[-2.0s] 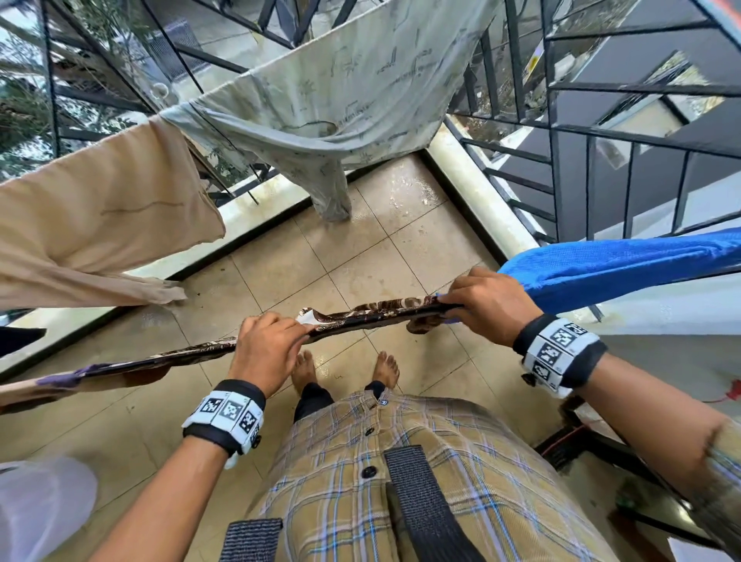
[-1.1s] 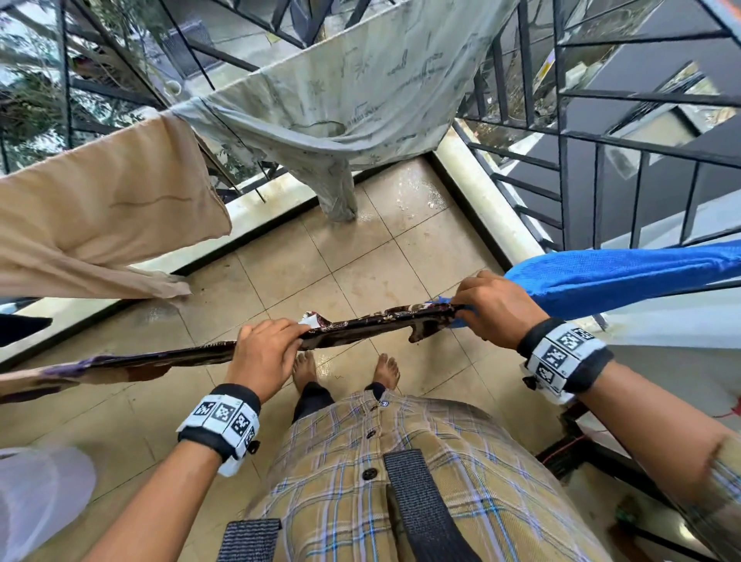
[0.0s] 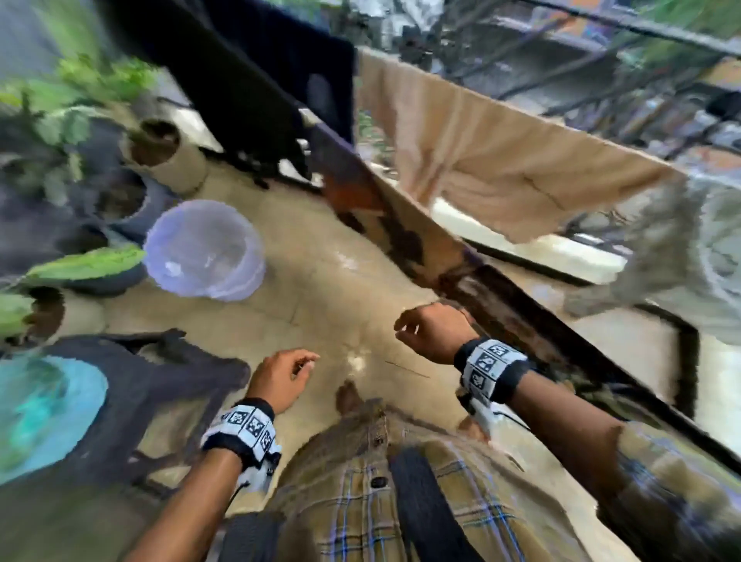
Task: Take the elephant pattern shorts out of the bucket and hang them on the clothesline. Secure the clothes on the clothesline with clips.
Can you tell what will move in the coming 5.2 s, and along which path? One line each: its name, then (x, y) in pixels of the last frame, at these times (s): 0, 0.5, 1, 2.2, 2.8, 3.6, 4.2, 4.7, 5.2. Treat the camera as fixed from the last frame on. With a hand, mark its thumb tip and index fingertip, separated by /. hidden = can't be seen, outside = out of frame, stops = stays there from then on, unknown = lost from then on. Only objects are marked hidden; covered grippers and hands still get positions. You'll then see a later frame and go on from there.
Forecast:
green plastic clip basket: (41, 415) (41, 415) (41, 415) (5, 407) outside outside (117, 139) (116, 124) (95, 89)
teal clothes clip: hidden hidden hidden hidden hidden hidden hidden (72, 74) outside
left hand: (308, 366)/(315, 366) (171, 417)/(172, 409) (45, 463)/(50, 456) outside outside outside (0, 154)/(1, 134) (8, 130)/(4, 108) outside
right hand: (393, 335)/(392, 331) (221, 329)/(222, 332) (79, 323)/(88, 324) outside outside outside (44, 119)/(53, 117) (50, 83)/(63, 75) outside

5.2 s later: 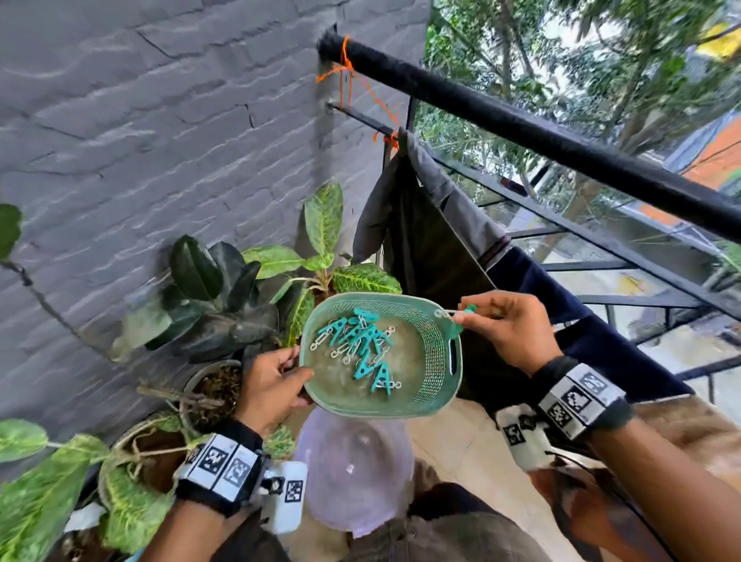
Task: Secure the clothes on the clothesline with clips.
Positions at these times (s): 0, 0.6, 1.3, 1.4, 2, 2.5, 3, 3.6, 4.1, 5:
green plastic clip basket: (380, 355) (392, 267) (399, 254) (397, 256) (399, 315) (387, 401) (391, 433) (406, 416) (404, 385) (423, 325)
teal clothes clip: (459, 321) (477, 198) (482, 208) stops
teal clothes clip: hidden hidden hidden hidden hidden hidden hidden (438, 387) (496, 305) (498, 281)
left hand: (308, 372)/(316, 351) (333, 285)/(341, 267) (341, 271)/(347, 251) (339, 274)/(345, 252) (336, 329)/(335, 310) (309, 416)/(306, 414) (316, 440)/(327, 421) (335, 420)/(347, 401) (337, 395)/(347, 375) (365, 342)/(371, 320)
right hand: (455, 315)/(462, 304) (481, 191)/(491, 188) (470, 209)/(484, 193) (472, 206)/(485, 189) (397, 306)/(374, 300) (375, 378)/(357, 376) (360, 431)/(360, 397) (434, 401)/(427, 376) (505, 298)/(508, 288) (489, 287)/(499, 274)

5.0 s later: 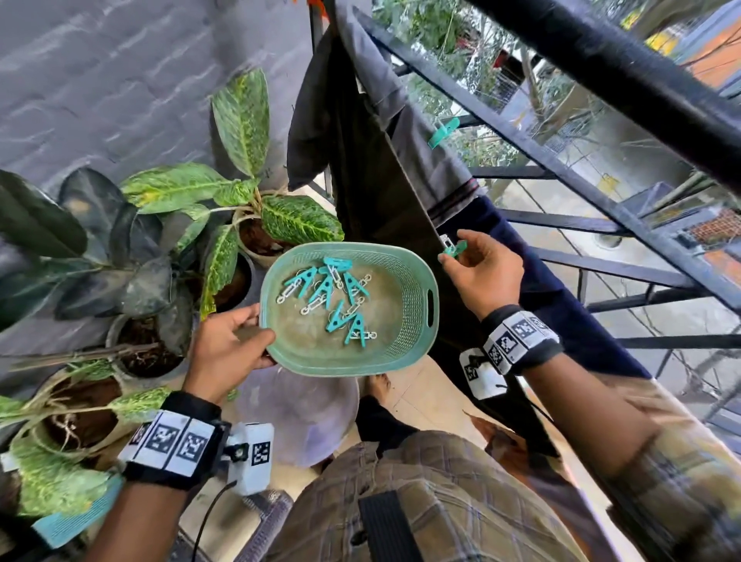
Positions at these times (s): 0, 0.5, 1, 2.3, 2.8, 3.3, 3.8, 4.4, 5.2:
green plastic clip basket: (348, 309) (344, 337) (343, 399) (323, 440) (317, 439) (298, 438) (374, 452) (459, 385) (450, 388)
teal clothes clip: hidden hidden hidden hidden hidden (304, 403) (445, 435) (618, 325) (594, 324)
left hand: (269, 336)/(277, 306) (262, 363)/(267, 331) (261, 424)/(265, 396) (247, 444)/(240, 431) (236, 450)/(236, 426) (215, 462)/(215, 423) (285, 456)/(287, 408) (366, 390)/(380, 363) (361, 401)/(378, 369)
right hand: (440, 255)/(456, 236) (402, 274)/(408, 275) (333, 348)/(322, 339) (324, 369)/(305, 337) (309, 392)/(309, 363) (288, 444)/(287, 397) (447, 457)/(450, 419) (624, 328)/(633, 315) (596, 329)/(606, 315)

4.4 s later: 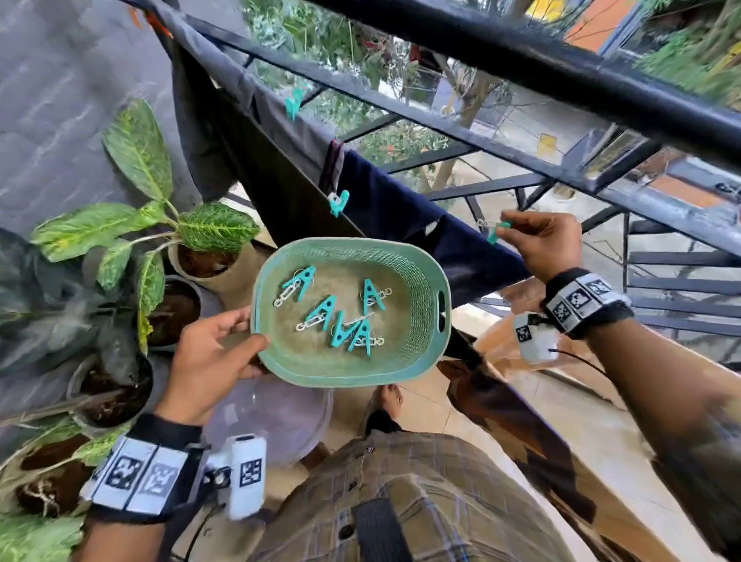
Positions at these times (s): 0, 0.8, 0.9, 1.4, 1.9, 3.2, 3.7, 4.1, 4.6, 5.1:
green plastic clip basket: (351, 312) (349, 319) (349, 323) (352, 324) (349, 326) (325, 413) (313, 468) (313, 481) (320, 480) (413, 475)
teal clothes clip: (298, 284) (298, 284) (298, 284) (298, 284) (298, 284) (287, 349) (287, 371) (291, 380) (336, 400) (499, 387)
left hand: (265, 337)/(268, 308) (262, 348)/(270, 316) (262, 354)/(270, 320) (263, 355)/(269, 320) (262, 356)/(269, 322) (233, 439)/(241, 438) (213, 499)/(224, 480) (219, 499)/(231, 489) (231, 489)/(238, 470) (304, 462)/(319, 447)
right hand: (495, 230)/(501, 217) (485, 242)/(491, 228) (484, 243)/(489, 231) (487, 244)/(497, 230) (482, 242)/(490, 232) (291, 382)/(257, 377) (266, 408)/(251, 397) (268, 428)/(262, 411) (297, 491)/(286, 447) (541, 468)/(535, 430)

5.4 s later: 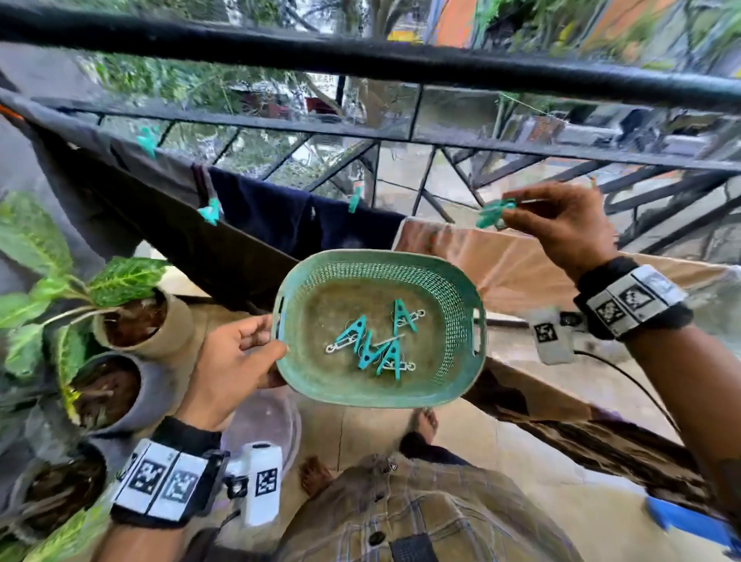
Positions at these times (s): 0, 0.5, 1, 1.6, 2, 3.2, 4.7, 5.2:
green plastic clip basket: (380, 328) (483, 290) (494, 284) (484, 316) (481, 423) outside (414, 484) (402, 458)
teal clothes clip: (493, 213) (546, 229) stops
teal clothes clip: (351, 335) (351, 335) (351, 335) (351, 335) hidden (526, 557) (520, 367) (495, 358)
left hand: (286, 347)/(300, 323) (409, 299)/(418, 273) (429, 289)/(431, 267) (410, 331)/(412, 307) (385, 447)/(400, 430) outside (339, 517)/(342, 489) (331, 482)/(338, 451)
right hand: (504, 209)/(506, 198) (554, 232)/(556, 225) (542, 247)/(546, 227) (517, 257)/(508, 252) (432, 428)/(393, 411) (526, 542)/(515, 537) (517, 373)/(524, 361) (492, 366)/(499, 349)

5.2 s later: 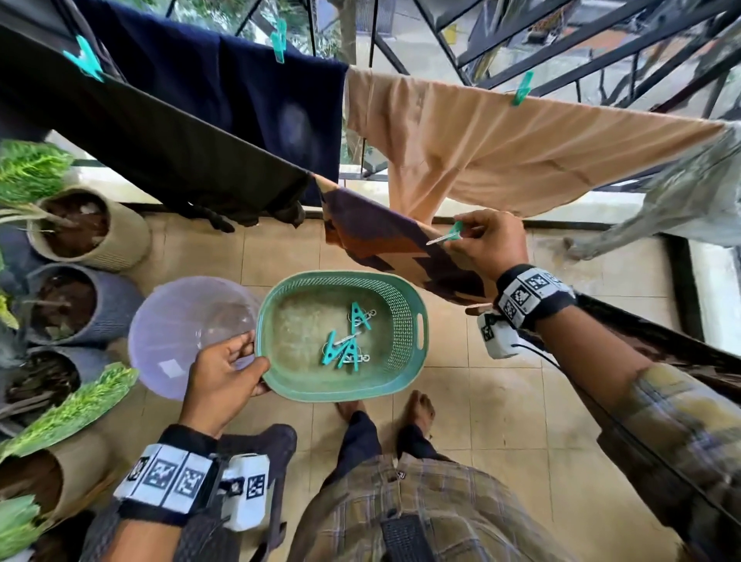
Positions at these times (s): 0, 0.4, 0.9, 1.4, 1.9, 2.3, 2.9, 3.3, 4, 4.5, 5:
green plastic clip basket: (342, 336) (368, 333) (438, 403) (450, 427) (519, 430) (603, 433) (616, 421) (596, 403) (633, 392) (712, 424) outside
teal clothes clip: (332, 349) (332, 349) (332, 349) (405, 414) (511, 426) (648, 447) outside (704, 339) (723, 340) (739, 341) (739, 341)
left hand: (266, 360)/(270, 330) (288, 357)/(297, 334) (364, 386)/(381, 362) (374, 402)/(390, 379) (452, 408)/(451, 373) (529, 406)/(548, 386) (557, 415)/(565, 383) (543, 397)/(531, 361) (571, 374)/(566, 344) (636, 387)/(651, 363) (689, 408)/(675, 372)
right hand: (445, 242)/(455, 225) (441, 261)/(444, 248) (408, 401)/(394, 376) (405, 423)/(396, 393) (507, 434)/(493, 404) (634, 462)/(626, 419) outside (704, 345)/(710, 332) (732, 343)/outside (663, 405)/(676, 406) (674, 416)/(680, 410)

